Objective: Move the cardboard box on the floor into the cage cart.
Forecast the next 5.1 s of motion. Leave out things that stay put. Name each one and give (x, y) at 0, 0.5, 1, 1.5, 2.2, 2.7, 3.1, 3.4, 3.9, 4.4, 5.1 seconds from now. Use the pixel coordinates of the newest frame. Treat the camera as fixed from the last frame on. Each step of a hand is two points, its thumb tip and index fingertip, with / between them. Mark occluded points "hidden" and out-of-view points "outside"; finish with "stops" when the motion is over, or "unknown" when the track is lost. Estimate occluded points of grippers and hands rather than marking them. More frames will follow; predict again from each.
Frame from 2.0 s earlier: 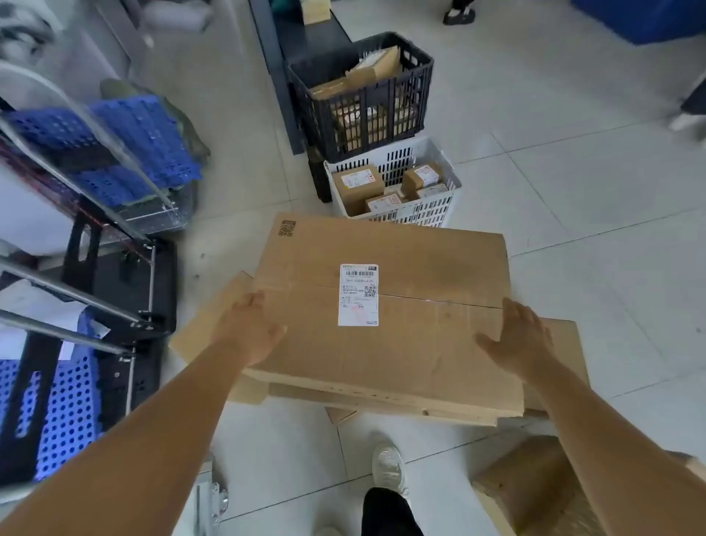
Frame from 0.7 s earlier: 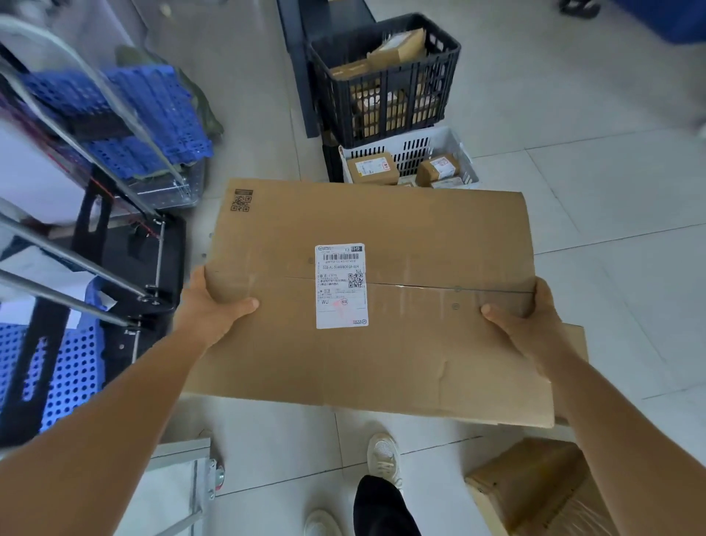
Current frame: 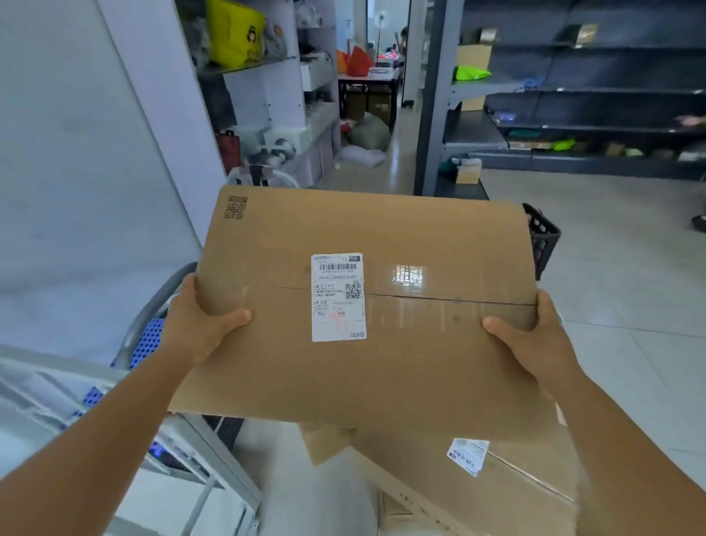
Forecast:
large flat cardboard box with QR code and white label: (366, 307) (225, 285) outside outside outside outside outside outside outside outside outside
left hand: (249, 310)/(201, 274) (30, 359)/outside unknown
right hand: (486, 318)/(527, 290) (363, 251)/(400, 207) (32, 293)/(108, 216) outside outside outside outside/(5, 435) (10, 483)/(34, 442) (31, 492)/(48, 451) (35, 489)/(48, 447) outside

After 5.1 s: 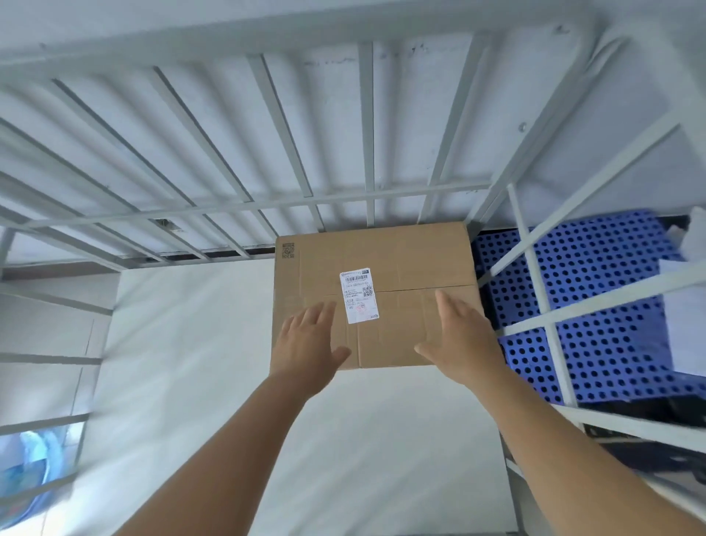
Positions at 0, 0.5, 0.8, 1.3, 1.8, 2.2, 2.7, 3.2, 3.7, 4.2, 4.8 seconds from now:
left hand: (348, 337)/(332, 290) outside/(372, 426) outside unknown
right hand: (414, 337)/(440, 283) outside/(531, 460) outside unknown

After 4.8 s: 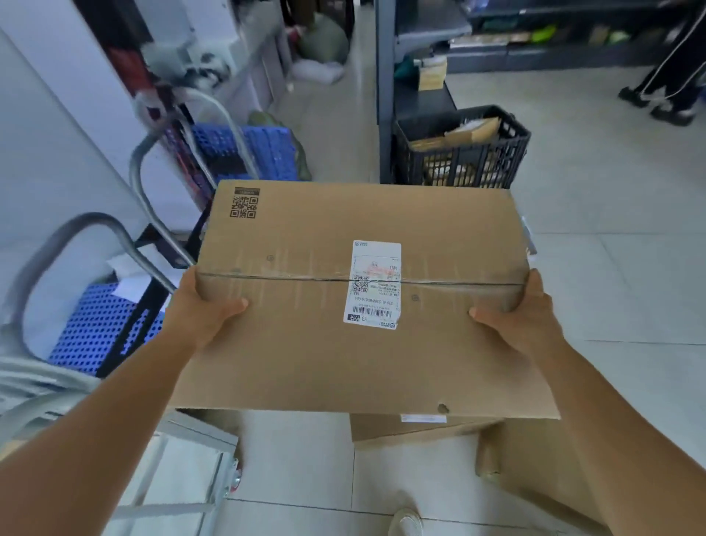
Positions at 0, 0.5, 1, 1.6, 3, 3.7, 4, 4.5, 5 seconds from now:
large taped cardboard box with QR code and small hole: (366, 293) (158, 268) outside hidden hidden outside outside outside outside
left hand: (244, 299)/(212, 269) outside unknown
right hand: (468, 307)/(525, 273) (337, 257)/(421, 174) (30, 190)/(124, 55) outside outside outside outside outside outside

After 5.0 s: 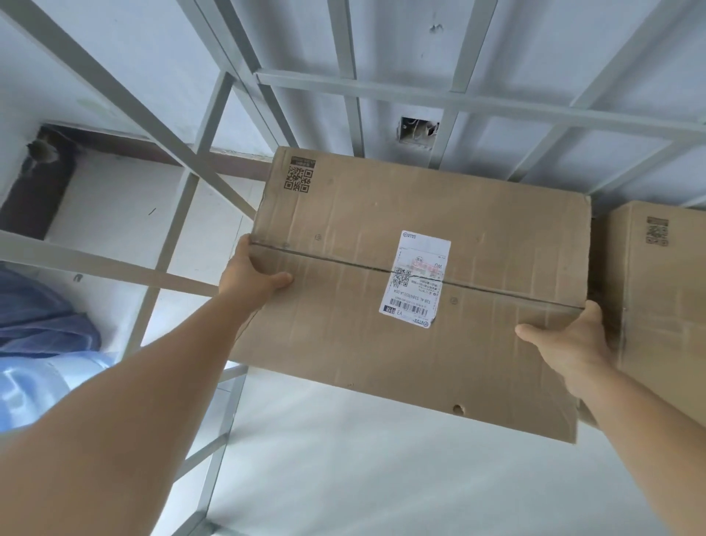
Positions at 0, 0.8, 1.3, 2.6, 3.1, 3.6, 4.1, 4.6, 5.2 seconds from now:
large taped cardboard box with QR code and small hole: (414, 287) (420, 275) (446, 292) stops
left hand: (293, 276)/(256, 237) (320, 283)/(279, 244) (403, 368)/(365, 254) unknown
right hand: (517, 325)/(579, 303) (514, 322)/(577, 293) (561, 405)/(639, 290) unknown

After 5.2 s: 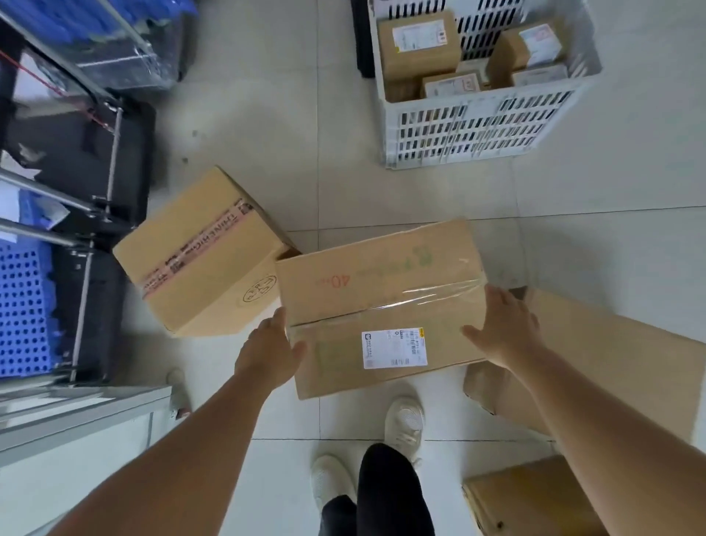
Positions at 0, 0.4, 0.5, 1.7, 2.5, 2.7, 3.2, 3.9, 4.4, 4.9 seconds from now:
cardboard box with red 40 and green print: (386, 307) (390, 306) (391, 306) (365, 326) hidden hidden hidden hidden hidden outside
left hand: (304, 338)/(280, 303) (315, 329)/(290, 317) (320, 327)/(290, 315) (220, 368)/(175, 331) unknown
right hand: (462, 322)/(491, 281) (450, 309)/(485, 276) (443, 310)/(488, 271) (465, 344)/(577, 250) unknown

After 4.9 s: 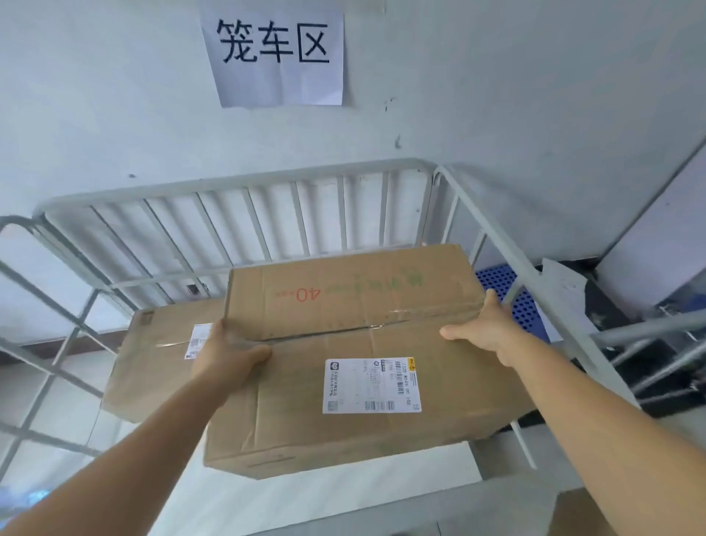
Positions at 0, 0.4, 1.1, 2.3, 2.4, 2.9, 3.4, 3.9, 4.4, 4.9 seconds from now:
cardboard box with red 40 and green print: (364, 351) (372, 385) (374, 421) (384, 422) (384, 422) (384, 422) (384, 422) (384, 422) hidden hidden
left hand: (276, 349)/(236, 322) (299, 385)/(266, 369) (316, 425)/(294, 414) (342, 394)/(327, 362) (346, 385)/(334, 351) (375, 360)/(373, 308) (492, 532)/(519, 430) unknown
right hand: (441, 331)/(493, 288) (434, 372)/(477, 338) (425, 415)/(451, 392) (411, 394)/(423, 354) (412, 389)/(422, 347) (416, 369)/(447, 317) outside unknown

